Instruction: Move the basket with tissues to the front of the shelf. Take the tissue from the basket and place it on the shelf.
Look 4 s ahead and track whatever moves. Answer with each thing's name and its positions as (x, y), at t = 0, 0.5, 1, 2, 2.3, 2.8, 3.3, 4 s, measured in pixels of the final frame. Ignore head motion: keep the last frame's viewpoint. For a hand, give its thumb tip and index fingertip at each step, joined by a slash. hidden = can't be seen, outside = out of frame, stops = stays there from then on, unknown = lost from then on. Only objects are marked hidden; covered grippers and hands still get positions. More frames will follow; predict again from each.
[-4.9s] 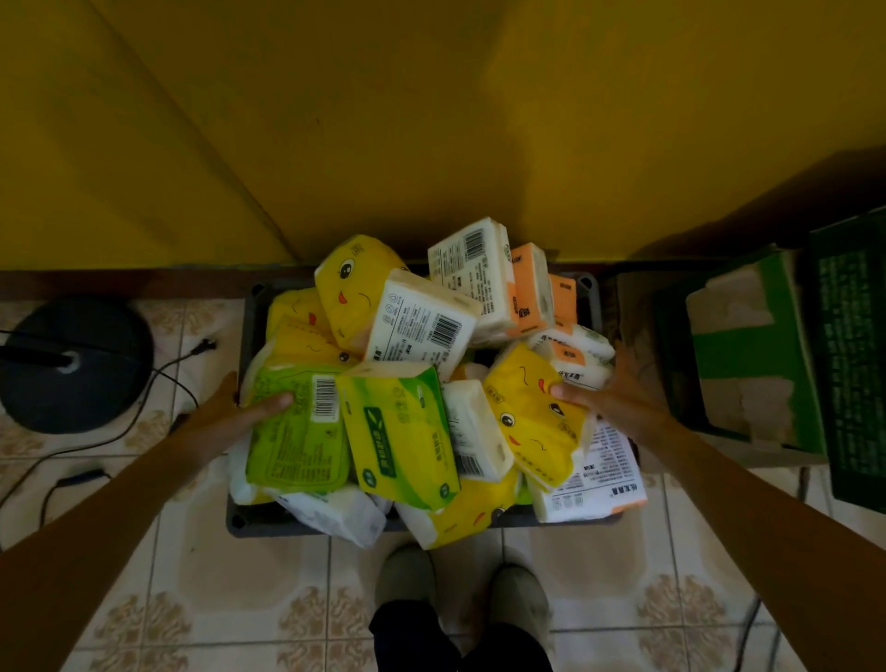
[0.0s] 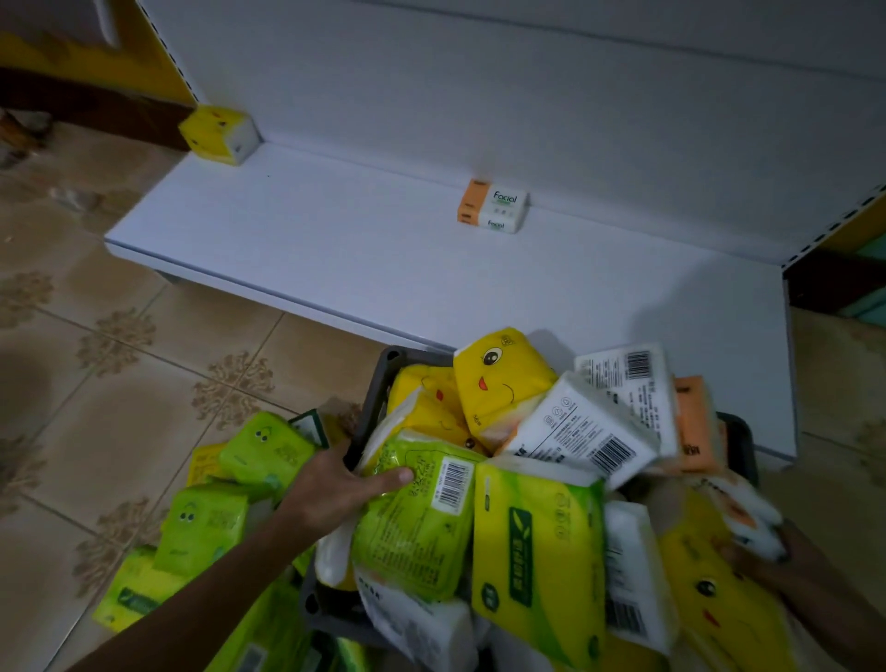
yellow-green tissue pack: (540, 557) (540, 557) (540, 557) (540, 557) (540, 557) (540, 557) (456, 511) outside

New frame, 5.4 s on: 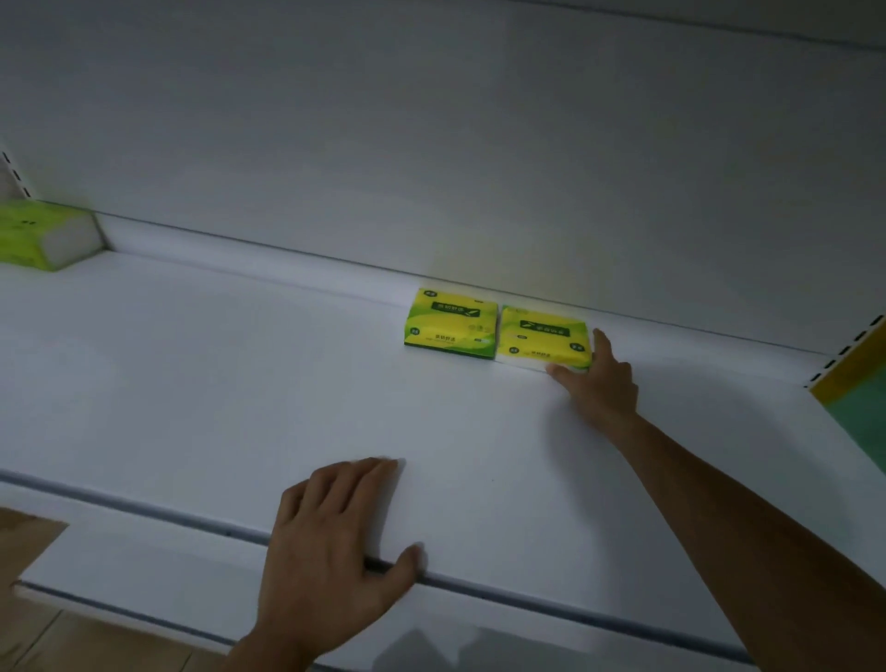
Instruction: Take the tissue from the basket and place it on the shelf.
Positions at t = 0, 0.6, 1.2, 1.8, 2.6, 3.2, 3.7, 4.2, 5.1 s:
orange-white Facial tissue pack: outside outside outside outside outside (469, 552) (468, 525) (465, 526) (452, 560)
left hand: (419, 549)/(399, 472) outside/(334, 626) outside outside outside outside outside/(392, 659) outside/(401, 660) outside
right hand: (548, 363)/(594, 329) (616, 503)/(677, 436) outside outside outside (474, 567)/(489, 540) (475, 539)/(487, 519) (473, 541)/(489, 514) outside

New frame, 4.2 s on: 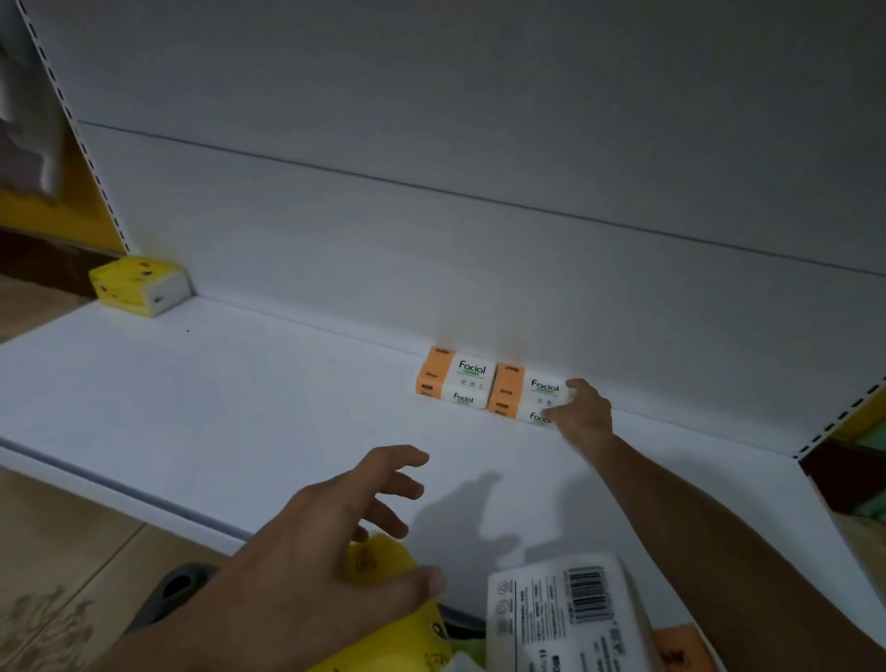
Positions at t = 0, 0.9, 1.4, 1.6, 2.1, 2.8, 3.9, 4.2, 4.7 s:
orange-white Facial tissue pack: hidden outside outside outside outside (566, 407) (595, 411) stops
orange-white Facial tissue pack: (568, 617) (568, 617) (568, 617) (568, 617) (568, 617) (568, 617) (568, 617) (568, 617) (569, 650)
left hand: (445, 600)/(445, 440) outside unknown
right hand: (543, 413)/(567, 383) outside/(411, 653) outside unknown

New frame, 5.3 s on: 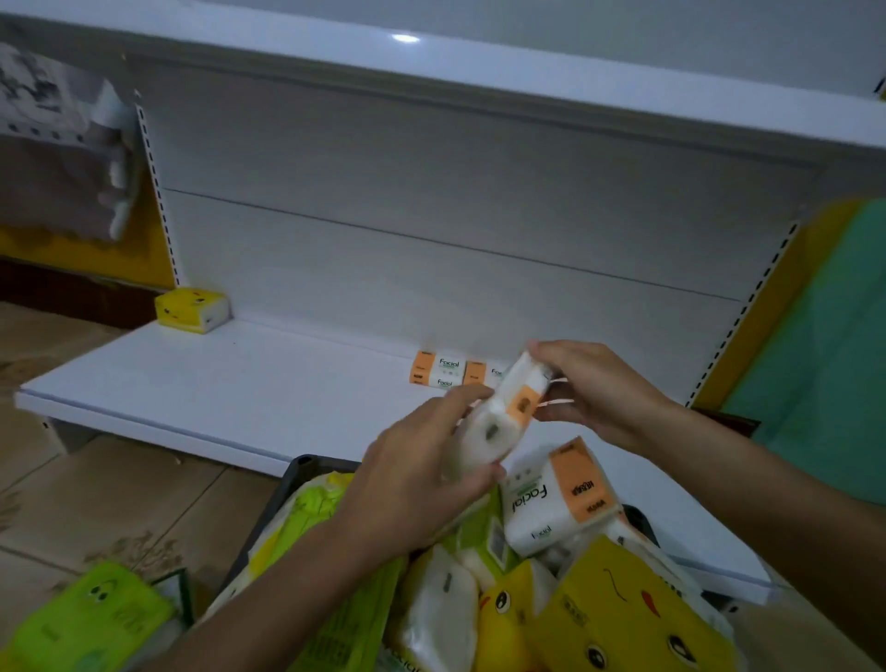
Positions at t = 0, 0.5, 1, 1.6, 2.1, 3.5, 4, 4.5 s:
orange-white Facial tissue pack: (501, 413) (435, 379) (469, 340) (441, 373) (430, 391) stops
orange-white Facial tissue pack: (558, 496) (558, 496) (558, 496) (558, 496) (558, 496) (536, 380) (481, 373) (522, 347)
left hand: (517, 477)/(505, 393) (391, 380)/(397, 339) (448, 418)/(422, 323) (449, 432)/(429, 353) (445, 426)/(422, 357) (536, 448)/(480, 340) (486, 413)/(450, 318) (465, 437)/(449, 360)
right hand: (521, 344)/(511, 362) (461, 440)/(471, 332) (485, 372)/(503, 317) (444, 385)/(462, 366) (434, 407)/(452, 390) (497, 425)/(496, 402) (512, 432)/(564, 308) (543, 369)/(553, 339)

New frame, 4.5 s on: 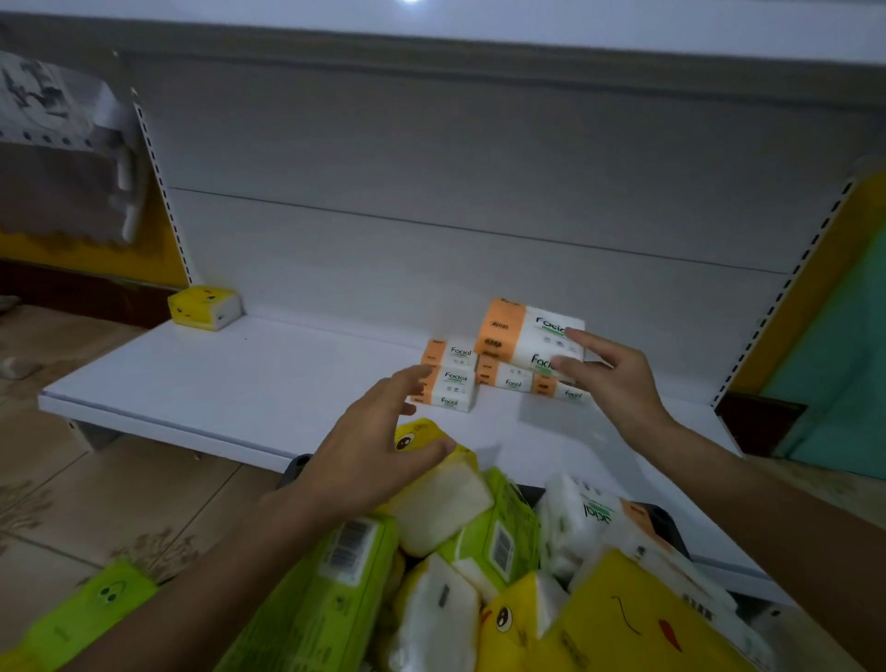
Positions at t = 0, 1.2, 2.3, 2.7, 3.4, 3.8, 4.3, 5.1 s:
orange-white Facial tissue pack: (530, 338) (503, 397) hidden hidden (502, 394) stops
orange-white Facial tissue pack: (588, 524) (588, 524) (599, 454) (574, 354) (592, 362) (578, 401) (571, 401) (567, 423)
left hand: (457, 444)/(441, 358) (524, 424)/(514, 356) (558, 436)/(546, 379) (544, 367)/(552, 341) (604, 427)/(569, 352) (590, 445)/(559, 386) (584, 438)/(560, 389) (558, 463)/(539, 403)
right hand: (551, 363)/(562, 329) (519, 402)/(529, 382) (612, 467)/(608, 455) (591, 399)/(591, 389) (593, 394)/(600, 362) (579, 424)/(585, 405) (561, 429)/(585, 396) (623, 554)/(577, 515)

